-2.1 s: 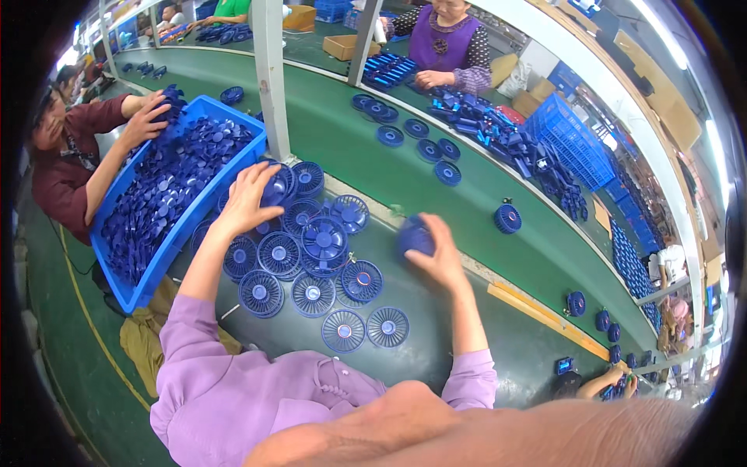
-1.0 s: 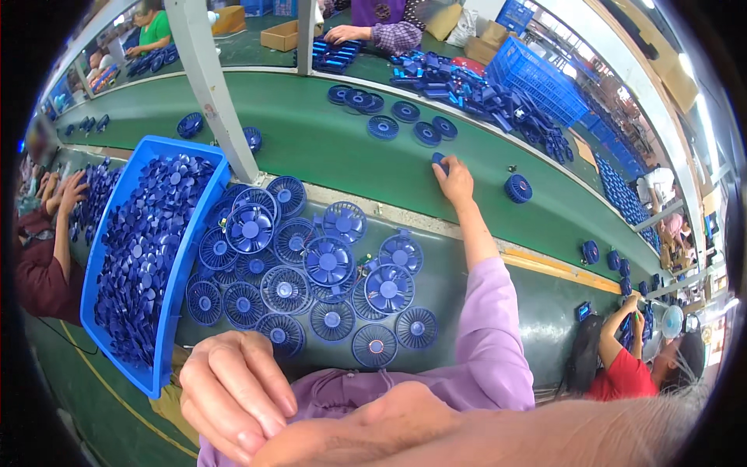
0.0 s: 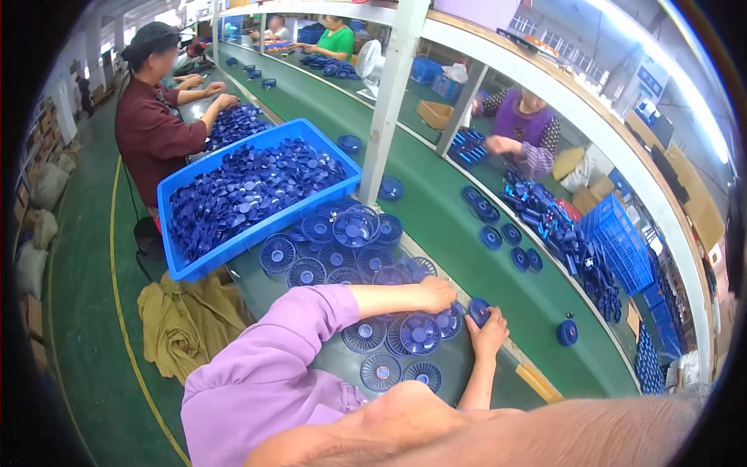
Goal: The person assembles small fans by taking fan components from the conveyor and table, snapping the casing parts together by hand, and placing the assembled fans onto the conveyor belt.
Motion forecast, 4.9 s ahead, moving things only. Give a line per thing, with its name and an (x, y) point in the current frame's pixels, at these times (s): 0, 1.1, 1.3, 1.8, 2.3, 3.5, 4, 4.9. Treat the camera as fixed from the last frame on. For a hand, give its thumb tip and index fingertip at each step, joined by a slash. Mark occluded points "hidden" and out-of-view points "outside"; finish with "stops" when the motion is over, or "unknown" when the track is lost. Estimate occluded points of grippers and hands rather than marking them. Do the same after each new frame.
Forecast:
blue fan body: (447, 319) (454, 294) (451, 294) (467, 290) (580, 338) stops
round blue fan grille: (480, 312) (460, 291) (457, 291) (475, 289) (580, 338) stops
left hand: (444, 312)/(438, 302) (453, 285)/(458, 277) (452, 285)/(460, 279) (454, 305)/(454, 284) (439, 333)/(448, 323) stops
right hand: (467, 319)/(489, 308) (443, 315)/(474, 284) (445, 317)/(475, 286) (460, 308)/(475, 288) (545, 308)/(564, 294) (500, 316)/(499, 312) (519, 259)/(531, 249) (516, 262)/(526, 258)

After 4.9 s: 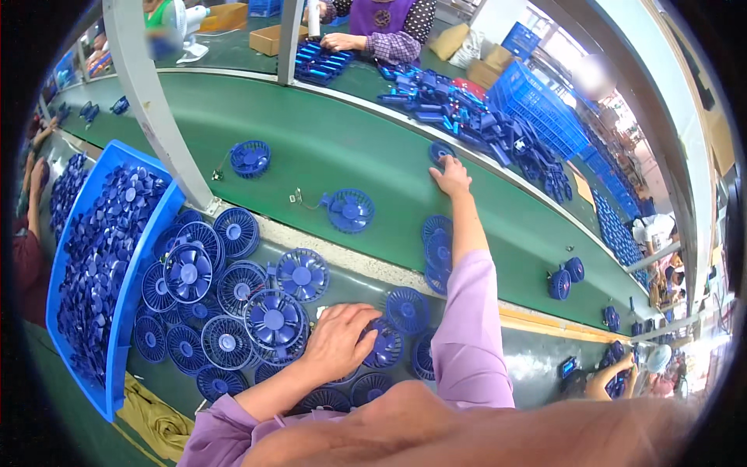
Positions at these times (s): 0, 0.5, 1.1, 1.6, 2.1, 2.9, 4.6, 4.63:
blue fan body: (350, 210) (350, 210) (386, 228) (400, 237) (370, 333) (325, 432) outside outside
blue fan body: (250, 158) (250, 158) (250, 158) (250, 158) (250, 158) (250, 158) (395, 277) (393, 289)
round blue fan grille: (441, 153) (443, 273) (459, 297) (438, 297) (362, 429) outside outside outside
round blue fan grille: hidden hidden hidden hidden hidden (420, 348) (453, 301) (449, 303)
left hand: (372, 335)/(374, 316) (371, 324)/(372, 305) (368, 231)/(347, 228) (393, 215)/(384, 207) (362, 250)/(380, 248) (350, 308)/(351, 278) (388, 222)/(390, 222) (385, 228)/(391, 229)
right hand: (430, 171)/(442, 162) (444, 271)/(448, 269) (463, 271)/(460, 268) (460, 268)/(460, 254) (395, 288)/(409, 258) (371, 359)/(373, 273) (462, 283)/(457, 263) (454, 282)/(451, 262)

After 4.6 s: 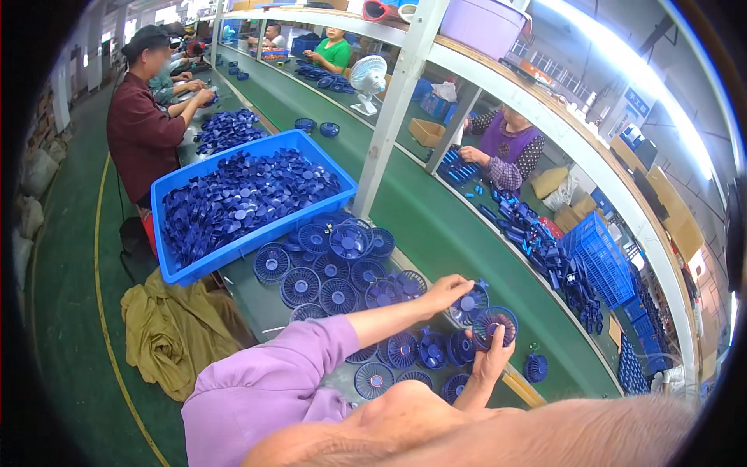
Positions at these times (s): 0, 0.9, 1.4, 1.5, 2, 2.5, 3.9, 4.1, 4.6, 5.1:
blue fan body: (469, 304) (443, 328) (460, 317) (458, 315) (508, 324) (587, 381) stops
blue fan body: (350, 241) (350, 241) (350, 241) (350, 241) (360, 240) (365, 233) (435, 315) (439, 329) (435, 331) (454, 333)
round blue fan grille: (494, 328) (448, 329) (462, 318) (461, 317) (508, 324) (587, 381) stops
round blue fan grille: hidden hidden hidden hidden (460, 346) (466, 347) (464, 343) (473, 340) (439, 332) (457, 333)
left hand: (469, 283)/(469, 289) (430, 300)/(441, 296) (449, 330)/(454, 306) (450, 329)/(455, 304) (361, 247)/(360, 226) (353, 213)/(349, 211) (415, 284)/(432, 293) (427, 299)/(441, 309) (422, 306)/(433, 310) (437, 336)/(439, 315)
right hand: (497, 326)/(499, 316) (419, 340)/(459, 306) (461, 329)/(448, 310) (460, 326)/(451, 309) (493, 329)/(519, 323) (457, 351)/(467, 339) (451, 359)/(475, 333) (453, 354)/(486, 324) (414, 348)/(446, 316) (451, 353)/(451, 319)

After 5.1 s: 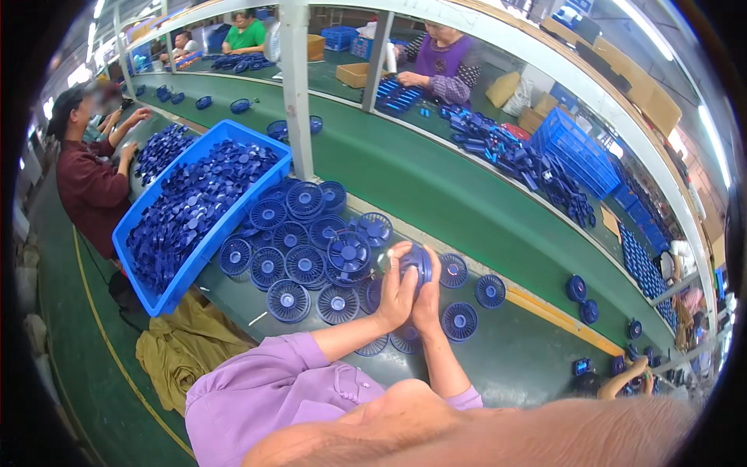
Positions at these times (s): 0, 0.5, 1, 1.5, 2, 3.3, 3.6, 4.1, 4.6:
blue fan body: (412, 266) (432, 263) (442, 250) (550, 261) stops
blue fan body: (417, 291) (417, 291) (417, 291) (413, 292) (417, 243) (429, 251) (429, 244) (415, 255) (423, 252)
round blue fan grille: (419, 265) (434, 265) (444, 251) (550, 261) stops
round blue fan grille: (451, 270) (451, 270) (451, 270) (444, 265) (459, 251) (438, 254) (436, 247) (419, 256) (430, 253)
left hand: (411, 271)/(407, 249) (409, 262)/(415, 241) (427, 257)/(426, 230) (411, 277)/(412, 270) (399, 240)/(402, 225) (424, 269)/(418, 221) (416, 256)/(420, 218) (395, 233)/(424, 236) (419, 256)/(421, 232)
right hand: (429, 286)/(424, 248) (408, 280)/(428, 244) (444, 245)/(436, 229) (437, 274)/(453, 248) (437, 264)/(473, 233) (435, 266)/(447, 234) (425, 263)/(445, 234) (403, 277)/(435, 236) (427, 258)/(436, 238)

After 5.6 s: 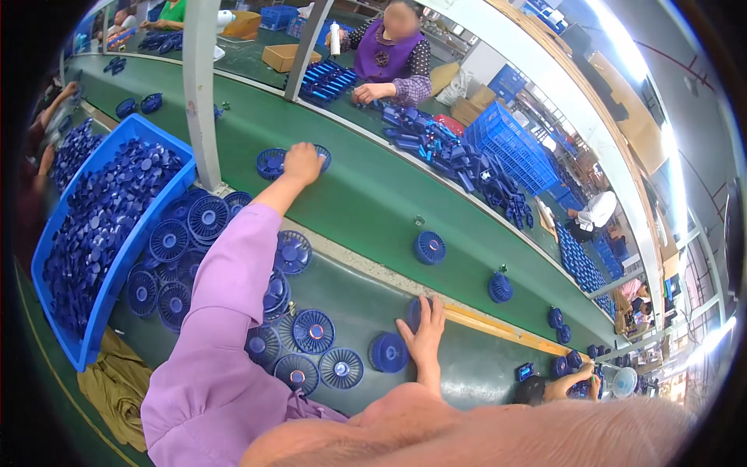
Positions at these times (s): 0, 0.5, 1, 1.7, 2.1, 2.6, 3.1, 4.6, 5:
blue fan body: (317, 158) (327, 177) (356, 227) (344, 327) (347, 345) (357, 338) (343, 341) (510, 304) (510, 304)
blue fan body: (272, 163) (272, 163) (272, 163) (272, 163) (272, 163) (272, 163) (272, 163) (373, 239) (406, 280)
round blue fan grille: (419, 313) (426, 312) (431, 302) (352, 324) (359, 334) (366, 331) (353, 335) (510, 304) (510, 304)
round blue fan grille: (389, 351) (389, 351) (389, 351) (389, 351) (389, 351) (389, 351) (389, 351) (385, 358) (430, 331)
left hand: (320, 159)/(307, 150) (315, 166)/(316, 159) (345, 207)/(346, 196) (347, 268)/(367, 271) (360, 311)/(357, 283) (368, 326)/(363, 291) (346, 308)/(348, 281) (365, 224)/(362, 212) (369, 274)/(381, 250)
right hand: (398, 321)/(421, 298) (414, 315)/(432, 299) (430, 295)/(435, 285) (358, 311)/(373, 275) (379, 333)/(369, 275) (391, 304)/(348, 287) (361, 341)/(365, 279) (368, 369)/(382, 347) (414, 322)/(416, 309)

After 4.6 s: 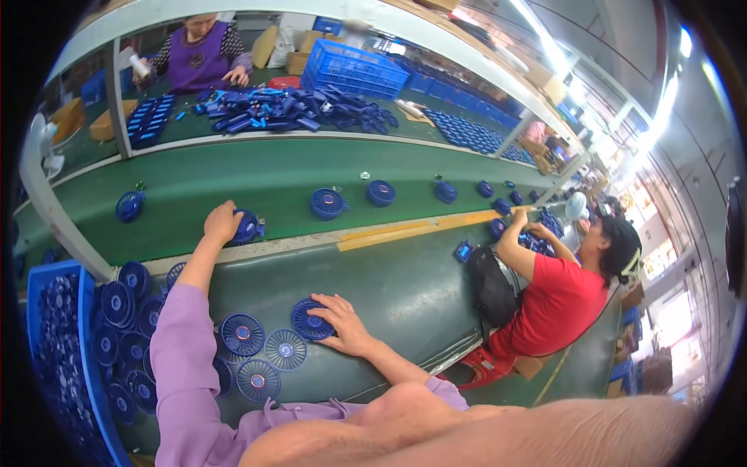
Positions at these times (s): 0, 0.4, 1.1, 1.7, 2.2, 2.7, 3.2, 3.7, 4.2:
blue fan body: (243, 225) (268, 242) (262, 314) (264, 315) (274, 227) (312, 211) stops
blue fan body: (130, 205) (130, 205) (130, 205) (130, 205) (130, 205) (176, 195) (196, 207) (231, 235) (227, 299)
round blue fan grille: (312, 319) (322, 273) (261, 307) (266, 312) (273, 226) (312, 211) stops
round blue fan grille: hidden (314, 317) (314, 317) (314, 317) (314, 317) (314, 317) (318, 309) (315, 275) (243, 290)
left hand: (239, 216)/(231, 208) (256, 257)/(257, 230) (209, 277)/(235, 266) (222, 300)/(206, 275) (239, 277)/(224, 256) (173, 203)/(160, 183) (195, 214)/(179, 197) (225, 243)/(222, 220) (233, 302)/(218, 274)
right hand: (316, 337)/(311, 310) (315, 272)/(312, 260) (248, 307)/(244, 263) (250, 316)/(226, 272) (257, 235)/(270, 204) (311, 343)/(299, 303) (314, 330)/(309, 303) (306, 279)/(307, 265) (248, 285)/(245, 249)

